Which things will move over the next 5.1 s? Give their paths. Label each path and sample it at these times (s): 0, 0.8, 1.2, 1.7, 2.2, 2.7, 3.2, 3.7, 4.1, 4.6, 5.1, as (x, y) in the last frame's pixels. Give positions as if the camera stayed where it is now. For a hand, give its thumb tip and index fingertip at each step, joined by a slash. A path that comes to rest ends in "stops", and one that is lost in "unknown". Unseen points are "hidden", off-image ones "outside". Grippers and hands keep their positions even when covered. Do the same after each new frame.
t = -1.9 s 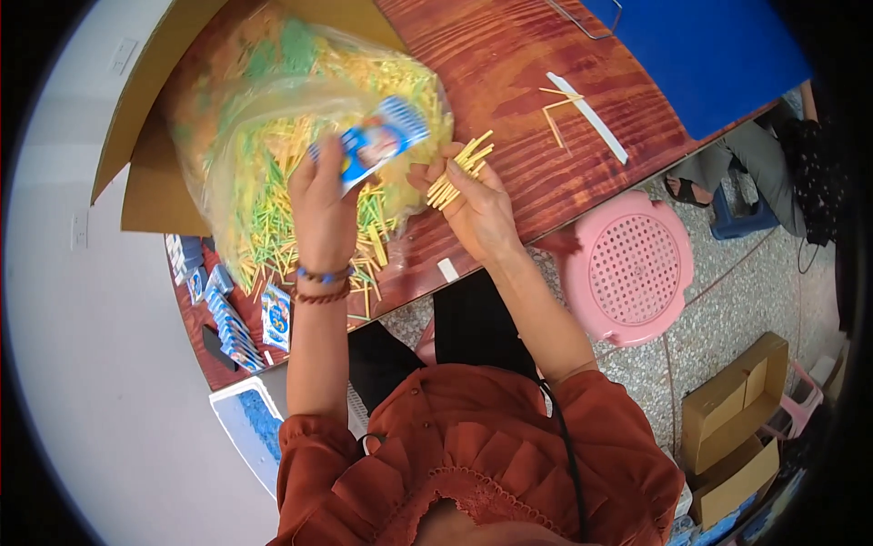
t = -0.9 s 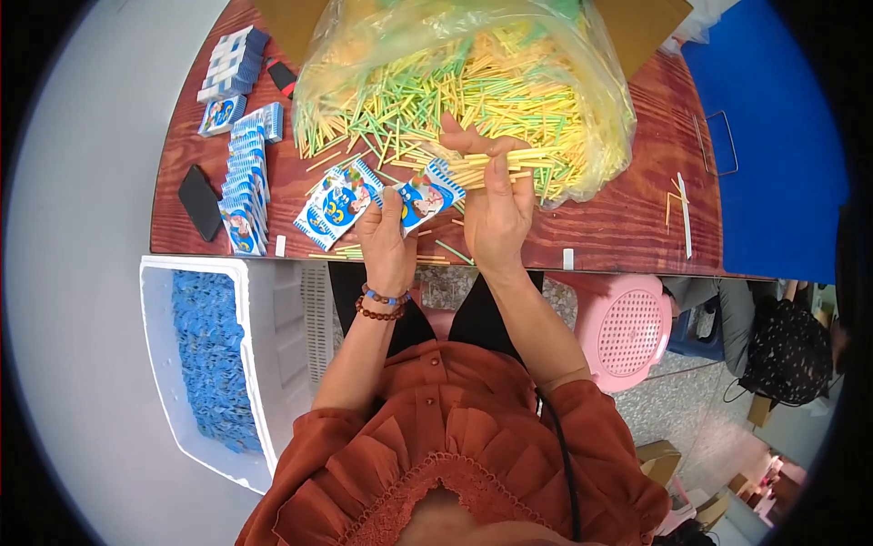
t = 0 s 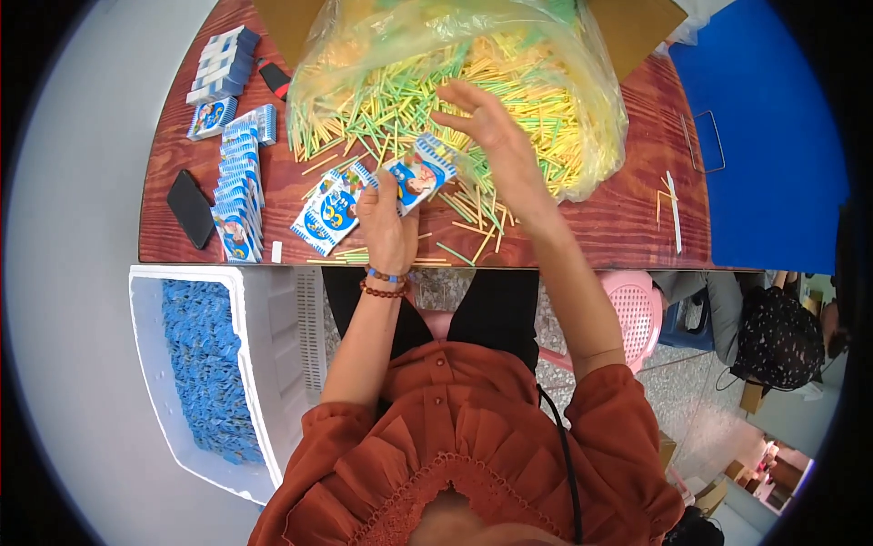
blue and white candy packet: (417, 173) (395, 192) (399, 198) (416, 204) (389, 196) (375, 162) (259, 221) (243, 236) hidden hidden hidden
stack of blue and white candy packets: (239, 192) (239, 192) (239, 192) (239, 192) (239, 192) (239, 192) (239, 192) (239, 192) (247, 187) (231, 226) (236, 207)
few green candy sticks: hidden hidden (455, 182) (458, 156) hidden hidden hidden hidden hidden hidden hidden
left hand: (383, 174)/(404, 168) (358, 193)/(379, 186) (361, 197)/(376, 191) (374, 201)/(394, 192) (358, 194)/(373, 181) (344, 174)/(357, 162) (247, 252)/(243, 236) (272, 233)/(208, 227) (274, 225)/(206, 229) (272, 228)/(201, 240) (260, 216)/(213, 218)
right hand: (468, 123)/(441, 108) (462, 207)/(469, 201) (472, 201)/(476, 198) (455, 169)/(459, 167) (410, 174)/(399, 156) (398, 171)/(390, 165) (279, 210)/(274, 212) (237, 211)/(248, 206) (239, 149)/(252, 138) (221, 223)/(217, 193) (240, 240)/(228, 195)

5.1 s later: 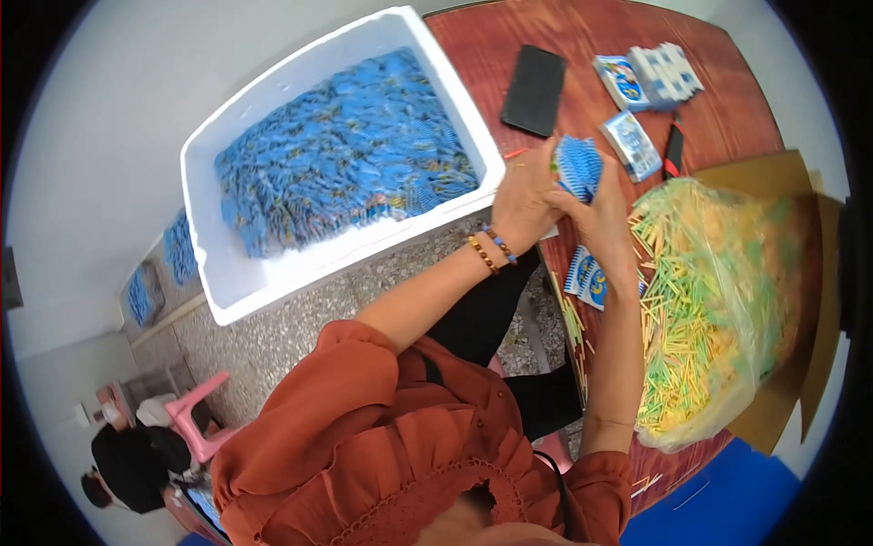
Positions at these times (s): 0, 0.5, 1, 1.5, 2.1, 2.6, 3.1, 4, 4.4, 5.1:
stack of blue and white candy packets: (577, 168) (577, 160) (584, 170) (367, 167) (369, 223) (371, 226) (376, 225) hidden hidden hidden
blue and white candy packet: (593, 280) (593, 280) (593, 280) (593, 280) (593, 280) (593, 280) (593, 280) (594, 282) (594, 279) (610, 253)
left hand: (570, 193)/(554, 138) (571, 212)/(545, 136) (566, 191)/(544, 132) (337, 190)/(329, 172) (352, 236)/(351, 231) (356, 235)/(358, 236) (370, 244)/(360, 237) (397, 176)/(394, 179) (577, 257)/(582, 247) (603, 238)/(607, 220)
right hand: (551, 189)/(584, 152) (563, 181)/(581, 149) (589, 185)/(614, 159) (372, 177)/(395, 144) (363, 229)/(394, 201) (381, 231)/(391, 214) (395, 221)/(398, 208) (621, 286)/(632, 283) (617, 294)/(632, 295) (641, 270)/(635, 264)

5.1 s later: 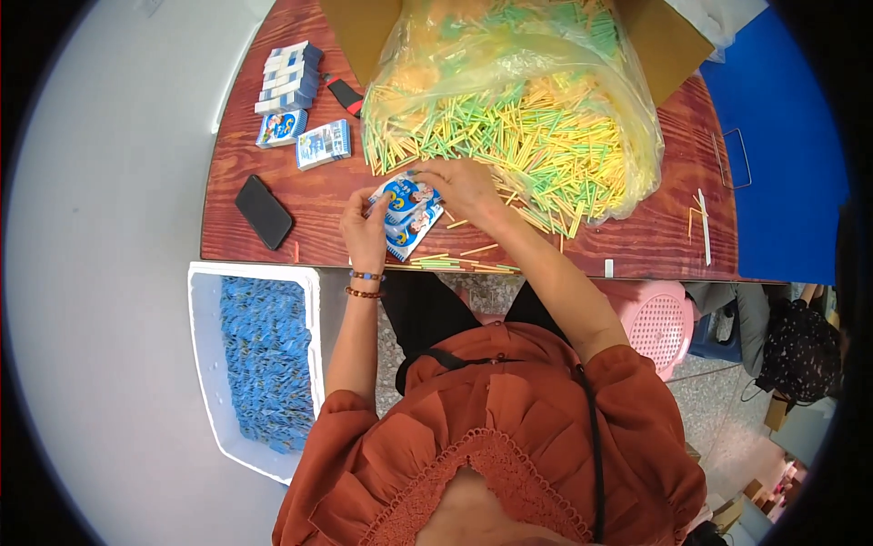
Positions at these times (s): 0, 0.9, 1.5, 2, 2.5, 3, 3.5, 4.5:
blue and white candy packet: (405, 197) (467, 229) (489, 231) (481, 229) (492, 225) (493, 227) (497, 231) (471, 224)
left hand: (388, 200)/(378, 189) (445, 218)/(443, 210) (465, 217)/(470, 214) (452, 211)/(463, 216) (458, 209)/(471, 212) (461, 210)/(474, 210) (463, 209)/(476, 217) (439, 211)/(456, 213)
right hand: (420, 178)/(420, 177) (480, 228)/(482, 229) (504, 219)/(498, 217) (500, 226)/(497, 228) (516, 237)/(516, 221) (493, 256)/(495, 231) (516, 242)/(505, 222) (525, 156)/(527, 151)

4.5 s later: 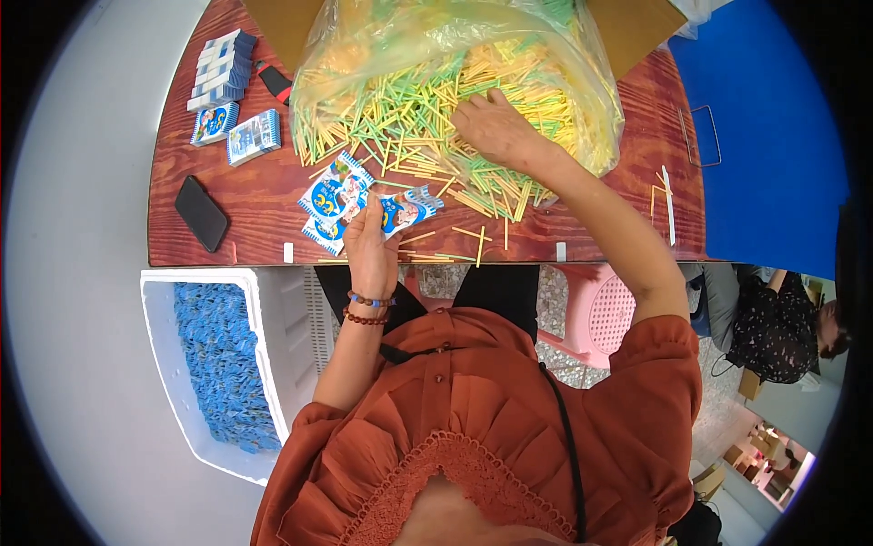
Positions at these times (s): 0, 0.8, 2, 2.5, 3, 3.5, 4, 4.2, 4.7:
blue and white candy packet: (404, 212) (405, 206) (423, 187) (416, 179) (385, 154) (332, 147) (260, 160) (251, 152) (250, 155)
bunch of yellow and green candy sticks: hidden (512, 70) (482, 157) (455, 155) hidden hidden hidden hidden hidden
left hand: (370, 200)/(388, 201) (376, 195)/(394, 200) (388, 174)/(407, 174) (391, 171)/(414, 166) (359, 156)/(381, 135) (336, 154)/(340, 140) (255, 168)/(254, 161) (251, 169)/(242, 167) (276, 187)/(260, 174)
right hand: (466, 134)/(468, 128) (502, 68)/(492, 58) (484, 153)/(472, 142) (442, 164)/(434, 141) (419, 166)/(429, 117) (358, 134)/(355, 130) (274, 138)/(284, 134) (278, 132)/(281, 119) (346, 170)/(349, 157)

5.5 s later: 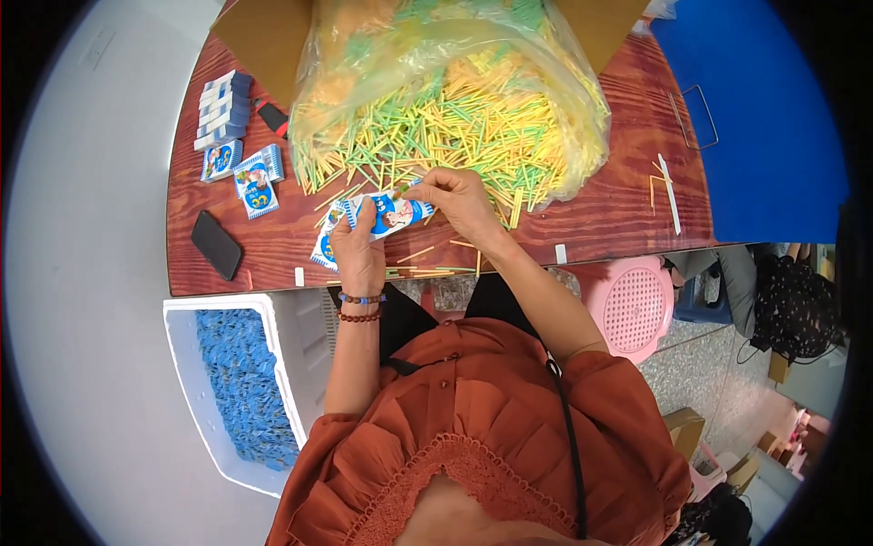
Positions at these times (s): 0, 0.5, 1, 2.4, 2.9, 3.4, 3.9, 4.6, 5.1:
blue and white candy packet: (386, 213) (398, 208) (397, 211) (402, 212) (396, 211) (395, 214) (401, 213) (401, 187) (399, 194)
bunch of green candy sticks: hidden hidden hidden hidden hidden hidden (479, 84) (457, 144) (432, 151)
left hand: (364, 203)/(369, 199) (365, 204)/(373, 206) (368, 206)/(382, 205) (368, 207)/(386, 214) (362, 208)/(378, 212) (363, 211)/(378, 213) (369, 208)/(383, 213) (374, 190)/(390, 192) (366, 193)/(380, 189)
right hand: (409, 192)/(415, 203) (495, 157)/(493, 148) (482, 151)/(479, 147) (497, 141)/(498, 135) (464, 120)/(464, 114) (468, 122)/(466, 116) (471, 90)/(465, 95) (462, 131)/(447, 124) (438, 140)/(423, 133)

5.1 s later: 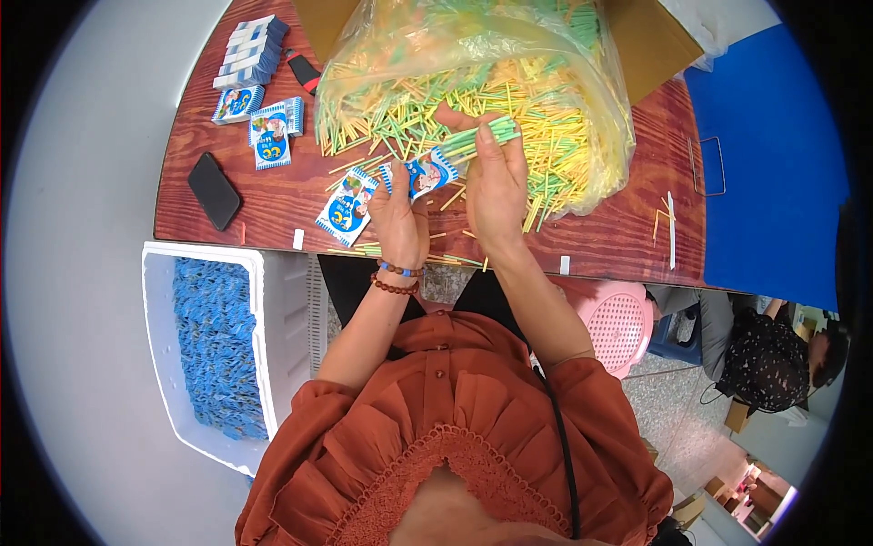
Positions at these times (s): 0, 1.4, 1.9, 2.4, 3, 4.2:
blue and white candy packet: (426, 173) (453, 132) (453, 128) (418, 138) (408, 142) (378, 139)
bunch of green candy sticks: (479, 138) (492, 119) (497, 115) hidden hidden hidden
left hand: (392, 166)/(407, 165) (419, 128)/(440, 119) (426, 124)/(442, 117) (390, 136)/(409, 124) (380, 138)/(404, 126) (345, 141)/(365, 124)
right hand: (488, 128)/(474, 118) (503, 102)/(481, 85) (521, 90)/(486, 77) (457, 99)/(427, 88) (428, 102)/(405, 89) (393, 105)/(394, 98)

